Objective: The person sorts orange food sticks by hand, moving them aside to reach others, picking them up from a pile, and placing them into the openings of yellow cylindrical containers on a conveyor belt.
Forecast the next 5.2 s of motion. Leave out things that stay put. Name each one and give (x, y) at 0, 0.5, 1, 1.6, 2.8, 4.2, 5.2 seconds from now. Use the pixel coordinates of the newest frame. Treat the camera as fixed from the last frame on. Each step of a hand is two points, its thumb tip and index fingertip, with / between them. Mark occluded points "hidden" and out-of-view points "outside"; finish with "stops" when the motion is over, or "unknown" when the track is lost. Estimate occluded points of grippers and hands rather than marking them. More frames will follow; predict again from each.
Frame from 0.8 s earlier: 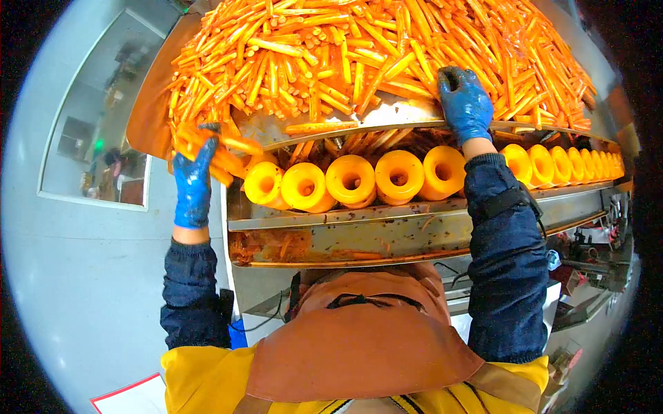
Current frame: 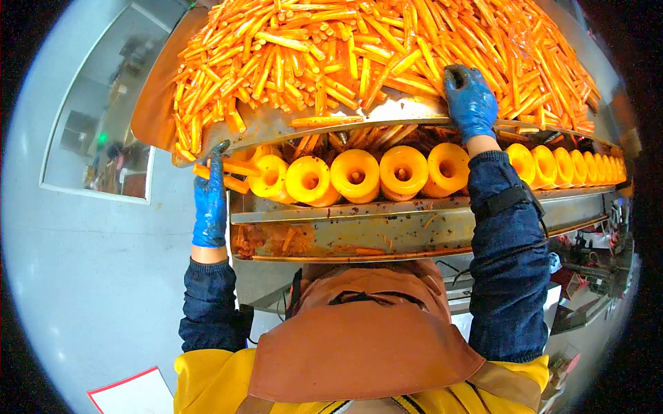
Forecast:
bunch of orange food sticks: hidden hidden hidden hidden (416, 51) (321, 166) hidden
left hand: (216, 157)/(222, 150) (228, 154)/(231, 148) (236, 158)/(231, 146) (267, 118)/(234, 97) (267, 113)/(256, 100) stops
right hand: (448, 72)/(452, 72) (449, 73)/(452, 71) (449, 74)/(452, 70) (446, 74)/(451, 70) (416, 58)/(418, 40) (310, 160)/(306, 151) (389, 130)/(394, 108)

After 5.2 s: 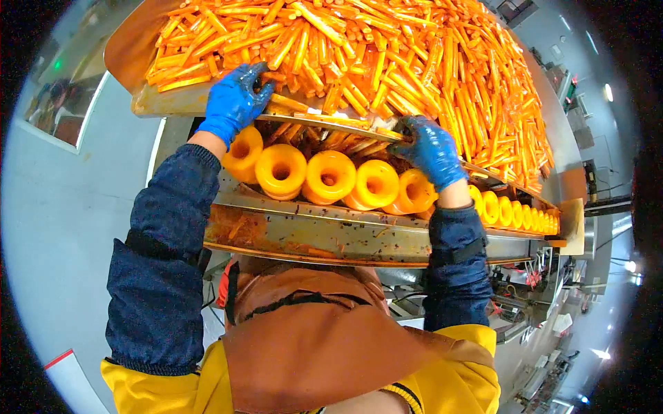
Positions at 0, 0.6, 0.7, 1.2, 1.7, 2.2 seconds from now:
bunch of orange food sticks: (387, 132) (342, 109) (386, 106) (322, 164) hidden hidden
right hand: (390, 148)/(401, 130) (345, 137)/(359, 119) (359, 117)/(364, 115) (302, 167)/(308, 151) (396, 117)/(401, 92) (430, 104)/(439, 98)

